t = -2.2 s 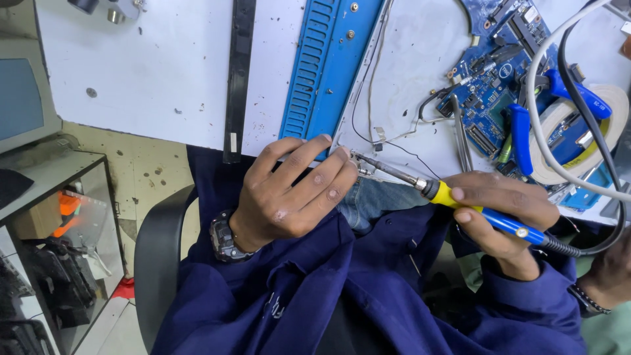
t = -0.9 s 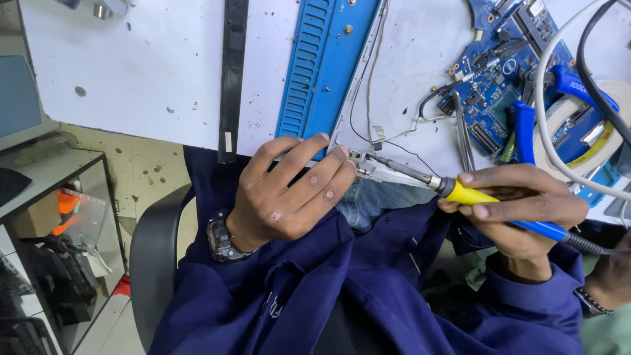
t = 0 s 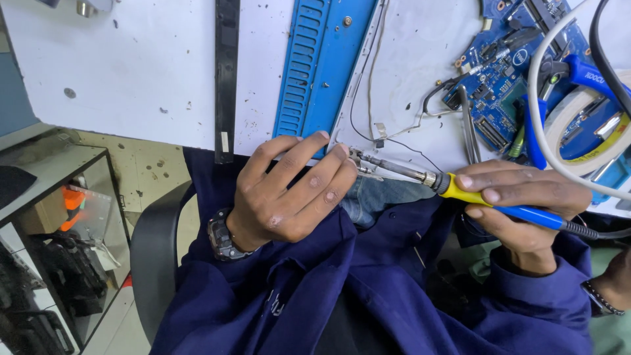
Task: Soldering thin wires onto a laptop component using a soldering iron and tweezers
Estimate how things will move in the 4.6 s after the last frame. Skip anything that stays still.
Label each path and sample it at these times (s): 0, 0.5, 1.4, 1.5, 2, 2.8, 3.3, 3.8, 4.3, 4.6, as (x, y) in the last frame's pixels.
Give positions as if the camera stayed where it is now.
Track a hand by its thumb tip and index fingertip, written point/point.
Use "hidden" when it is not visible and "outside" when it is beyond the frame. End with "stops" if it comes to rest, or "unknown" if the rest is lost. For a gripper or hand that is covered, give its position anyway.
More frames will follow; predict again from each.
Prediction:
blue and yellow soldering iron: (456, 187) (454, 185) (457, 199) (461, 199) (469, 187) (465, 180) (450, 205) (451, 206) (444, 213) (461, 217)
right hand: (469, 211)/(485, 193) (464, 209)/(477, 193) (477, 211)/(478, 200) (482, 212)/(483, 200) (506, 181)/(495, 175) (509, 172)/(490, 181) (480, 208)/(476, 202) (473, 205)/(483, 210) (462, 219)/(466, 210) (492, 227)/(485, 215)

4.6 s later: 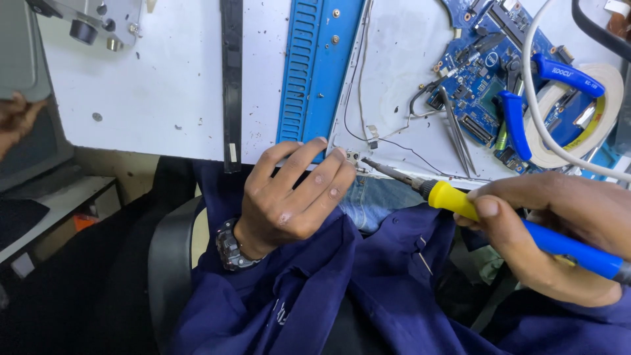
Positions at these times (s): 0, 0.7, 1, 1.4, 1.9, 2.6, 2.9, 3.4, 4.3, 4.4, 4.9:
blue and yellow soldering iron: (453, 199) (457, 193) (464, 193) (464, 194) (461, 186) (457, 181) (451, 180) (461, 185) (448, 179) (459, 188) (443, 190)
left hand: (341, 151)/(346, 168) (347, 139)/(352, 159) (348, 141)/(354, 156) (344, 143)/(354, 155) (343, 141)/(352, 153) (348, 143)/(354, 156) (348, 142)/(355, 156) (346, 142)/(354, 156) (343, 142)/(353, 155) stops
right hand: (481, 204)/(475, 195) (462, 214)/(470, 192) (469, 217)/(475, 194) (474, 219)/(476, 192) (462, 209)/(466, 182) (468, 193)/(464, 176) (460, 192)/(457, 178) (469, 200)/(465, 185) (457, 194)/(457, 182) (462, 198)/(464, 183) (449, 201)/(450, 189)

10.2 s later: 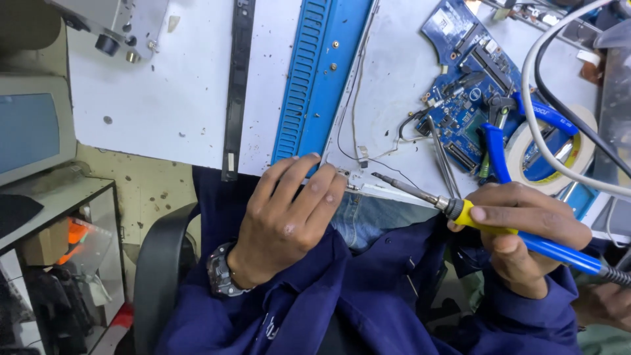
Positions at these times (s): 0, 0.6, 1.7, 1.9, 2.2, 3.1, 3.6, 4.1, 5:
blue and yellow soldering iron: (468, 214) (495, 212) (533, 179) (529, 178) (546, 192) (531, 183) (488, 191) (491, 191) (530, 209)
metal tweezers: (442, 158) (442, 158) (442, 158) (442, 158) (442, 158) (397, 259) (254, 275) (261, 177) (384, 57)
right hand: (499, 242)/(473, 214) (544, 226)/(503, 196) (578, 203)/(530, 177) (580, 205)/(524, 176) (598, 217)/(530, 182) (580, 209)/(525, 176) (538, 215)/(489, 190) (545, 217)/(498, 195) (572, 236)/(529, 209)

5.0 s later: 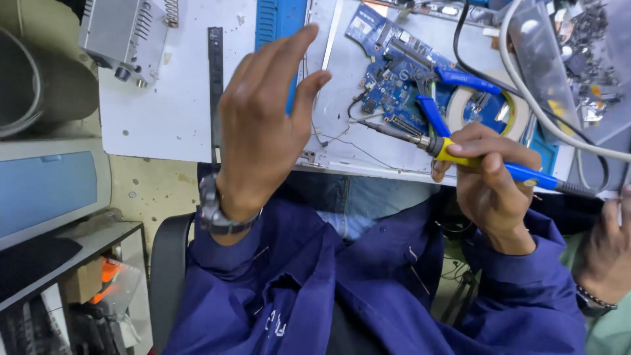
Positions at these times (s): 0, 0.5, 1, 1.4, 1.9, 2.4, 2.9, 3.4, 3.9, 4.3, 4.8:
blue and yellow soldering iron: (452, 151) (410, 171) (408, 163) (392, 165) (389, 165) (387, 171) (379, 168) stops
left hand: (328, 81)/(311, 37) (304, 174)/(295, 153) (303, 162)/(288, 144) (297, 149)/(301, 150) (295, 142)/(298, 151) (288, 140)/(299, 153) (297, 144)/(300, 148) (287, 139)/(301, 149) (289, 136)/(303, 150) (294, 136)/(305, 149) (296, 136)/(306, 149)
right hand: (486, 163)/(453, 153) (425, 188)/(415, 173) (424, 178)/(413, 165) (397, 174)/(395, 161) (394, 176)/(393, 164) (394, 181)/(388, 171) (384, 182)/(380, 170) (393, 181)/(385, 177) (384, 181)/(381, 174) (388, 179)/(385, 172) (383, 178)/(381, 176)

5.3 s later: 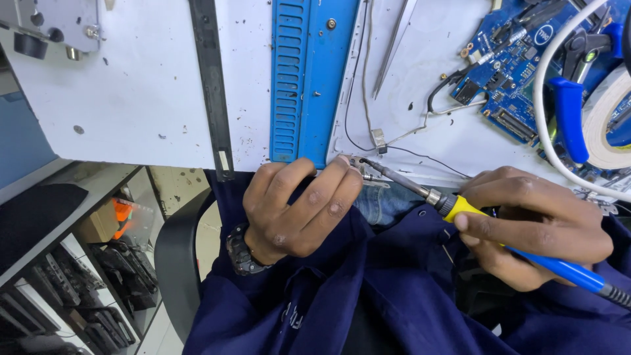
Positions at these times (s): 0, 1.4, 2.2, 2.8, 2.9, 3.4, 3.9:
right hand: (468, 226)/(462, 220) (471, 222)/(467, 203) (468, 221)/(464, 205) (469, 219)/(467, 207) (465, 218)/(464, 207) (474, 222)/(471, 204) (469, 223)/(464, 205)

